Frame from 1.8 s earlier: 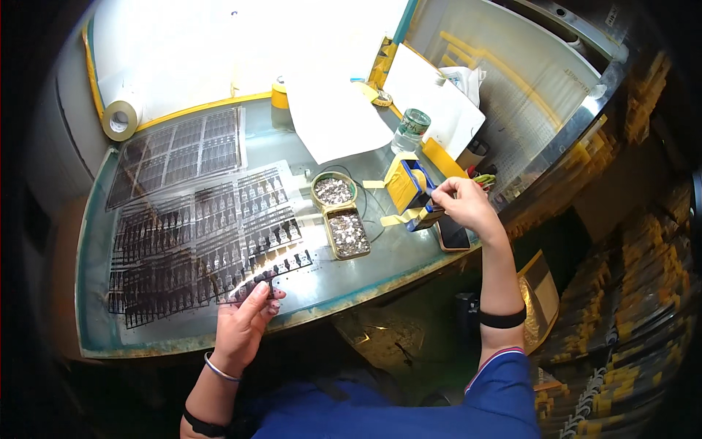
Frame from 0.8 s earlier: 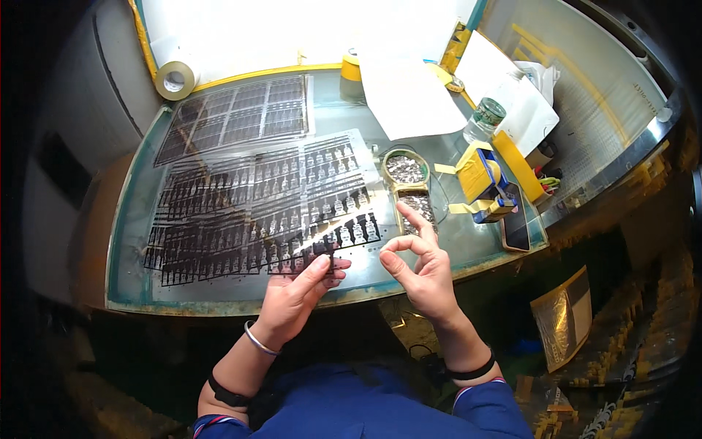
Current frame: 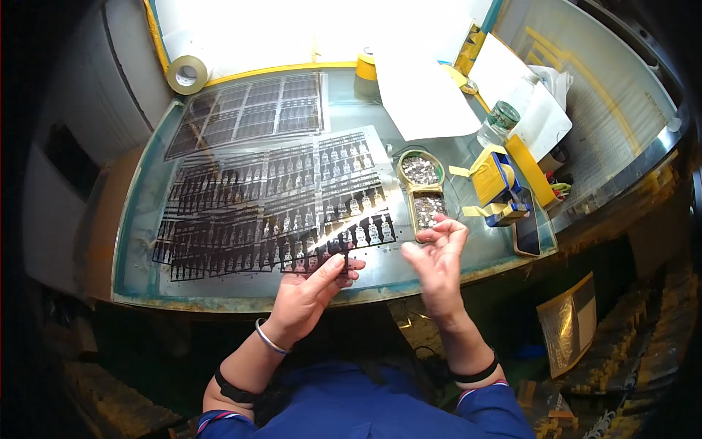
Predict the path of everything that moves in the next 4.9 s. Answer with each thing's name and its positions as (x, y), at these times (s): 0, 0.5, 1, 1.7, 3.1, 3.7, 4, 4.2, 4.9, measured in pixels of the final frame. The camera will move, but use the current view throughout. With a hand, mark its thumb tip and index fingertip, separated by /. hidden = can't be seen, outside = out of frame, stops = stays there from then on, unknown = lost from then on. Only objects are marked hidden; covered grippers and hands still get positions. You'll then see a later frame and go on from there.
transparent film sheets with black circuit pattern: (279, 205) (278, 202) (283, 206) (283, 200) (274, 207) (274, 206) (276, 205) (274, 205) (300, 248)
small piece of clear tape: hidden hidden (516, 195) (518, 200) (354, 277) hidden hidden hidden hidden
left hand: (337, 259)/(349, 249) (338, 261)/(349, 251) (336, 261)/(346, 251) (332, 260)/(342, 251) (340, 259)/(348, 255) (339, 255)/(349, 250) (338, 259)/(355, 249) (335, 255)/(349, 243) (354, 339)/(375, 343)
right hand: (411, 242)/(424, 228) (388, 248)/(379, 264) (525, 198)/(526, 197) (525, 208)/(529, 205) (358, 285)/(362, 279) (408, 268)/(420, 262) (351, 274)/(344, 285) (350, 273)/(346, 293) (416, 201)/(410, 180)

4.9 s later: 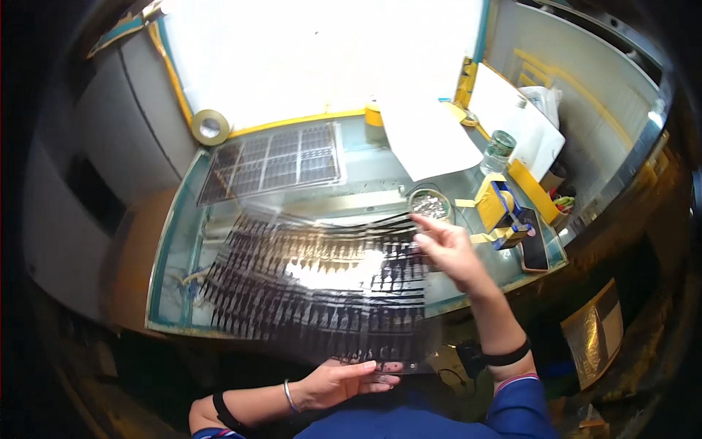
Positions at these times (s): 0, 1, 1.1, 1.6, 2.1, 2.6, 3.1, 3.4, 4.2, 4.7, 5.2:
transparent film sheets with black circuit pattern: (320, 285) (323, 222) (318, 223) (313, 227) stops
small metal pin: hidden hidden hidden hidden (431, 250) (375, 292) (373, 294) (375, 295) hidden hidden hidden
left hand: (372, 361)/(392, 364) (335, 292)/(354, 290) (337, 293)/(354, 290) (338, 293)/(353, 290) (338, 293)/(357, 290) (339, 292)/(360, 287) (339, 293)/(360, 288) (338, 292)/(360, 288) (334, 293)/(359, 290) (328, 295)/(363, 287) (326, 293)/(356, 289)
right hand: (417, 235)/(410, 218) (362, 292)/(372, 257) (394, 278)/(395, 264) (437, 250)/(438, 247) (435, 251)/(436, 248) (383, 292)/(383, 284) (388, 299)/(380, 291) (391, 298)/(380, 291) (397, 282)/(389, 277) (381, 292)/(377, 279) (389, 282)/(388, 272)

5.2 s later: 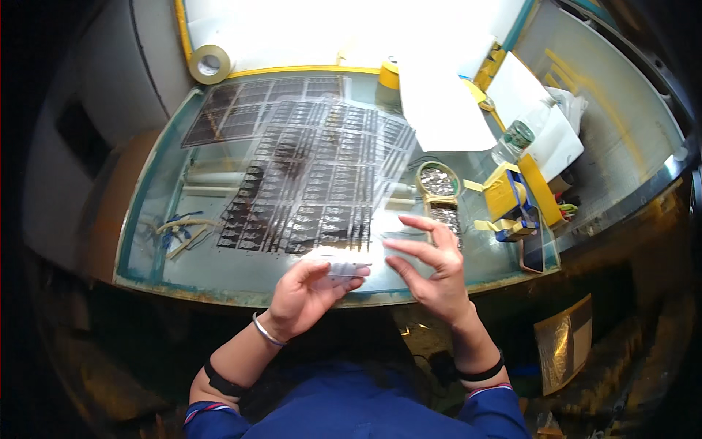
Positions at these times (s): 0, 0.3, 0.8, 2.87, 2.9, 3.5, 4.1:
transparent film sheets with black circuit pattern: (314, 179) (322, 177) (322, 178) (330, 175) (331, 174) (327, 175) hidden
small piece of clear tape: hidden hidden hidden (519, 208) (522, 205) (501, 233) (389, 251)
left hand: (322, 258)/(355, 258) (333, 262)/(347, 262) stops
right hand: (395, 257)/(396, 245) (449, 236)/(452, 232) (452, 230)/(453, 227) (527, 213)/(529, 217) (529, 212)/(531, 214) (502, 244)/(509, 232) (398, 259)/(401, 254)

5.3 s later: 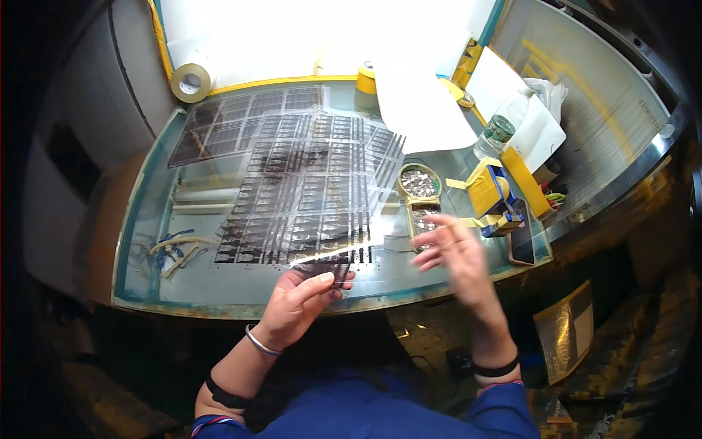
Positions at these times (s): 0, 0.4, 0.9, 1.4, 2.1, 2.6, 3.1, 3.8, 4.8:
transparent film sheets with black circuit pattern: (307, 189) (319, 187) (316, 187) (311, 190) (306, 191) (306, 191) (304, 190) (298, 190) (244, 250)
small piece of clear tape: hidden (511, 207) (513, 209) (415, 275) (351, 280) (350, 281) hidden hidden hidden
left hand: (329, 276)/(343, 266) (329, 275)/(340, 265) (328, 274)/(340, 265) (334, 273)/(342, 272) (337, 272)/(348, 273) (336, 272)/(347, 271) (334, 273)/(348, 264) (332, 270)/(348, 260) (149, 311)/(145, 284)
right hand: (442, 228)/(427, 235) (518, 209)/(520, 210) (522, 218)/(524, 212) (424, 275)/(430, 269) (362, 286)/(364, 279) (359, 286)/(362, 281) (386, 280)/(389, 284) (359, 280)/(351, 302) (379, 270)/(382, 239)

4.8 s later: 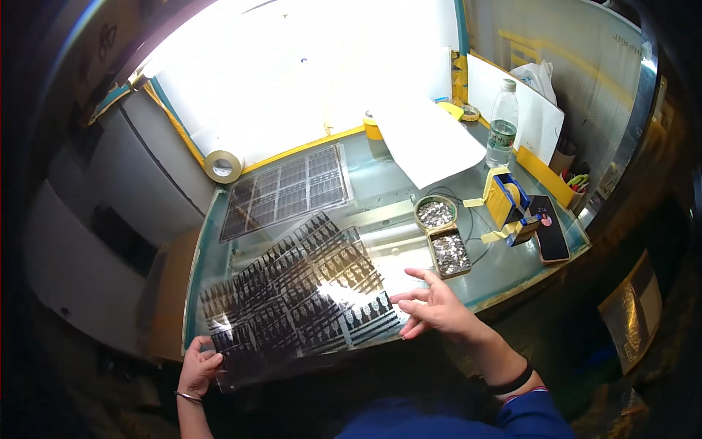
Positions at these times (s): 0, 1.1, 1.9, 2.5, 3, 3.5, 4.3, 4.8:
transparent film sheets with black circuit pattern: (298, 302) (312, 263) (304, 271) stops
small metal pin: hidden hidden hidden hidden (454, 250) (390, 305) (391, 309) hidden
left hand: (219, 357)/(214, 336) (360, 310)/(379, 304) (371, 313)/(384, 301) (370, 312)/(384, 302) (370, 312)/(383, 303) (370, 312)/(383, 301) (370, 312)/(384, 303) (366, 308)/(381, 303)
right hand: (405, 300)/(411, 272) (449, 262)/(449, 258) (454, 255)/(457, 253) (458, 257)/(454, 251) (459, 253)/(460, 252) (402, 305)/(398, 299) (404, 309)/(395, 304) (405, 306)/(404, 297)

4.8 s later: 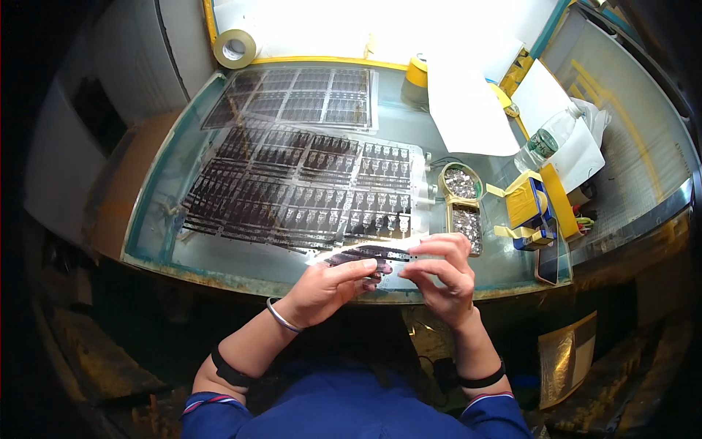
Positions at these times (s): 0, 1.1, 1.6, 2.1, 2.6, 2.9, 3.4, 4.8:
small metal pin: hidden hidden (466, 227) (469, 228) (419, 268) (388, 273) (387, 281) hidden
right hand: (408, 270)/(415, 262) (465, 237)/(470, 233) (471, 232)/(474, 230) (474, 230)/(475, 228) (425, 269)/(430, 262) (398, 280)/(400, 271) (401, 292)/(395, 280) (545, 224)/(546, 228)

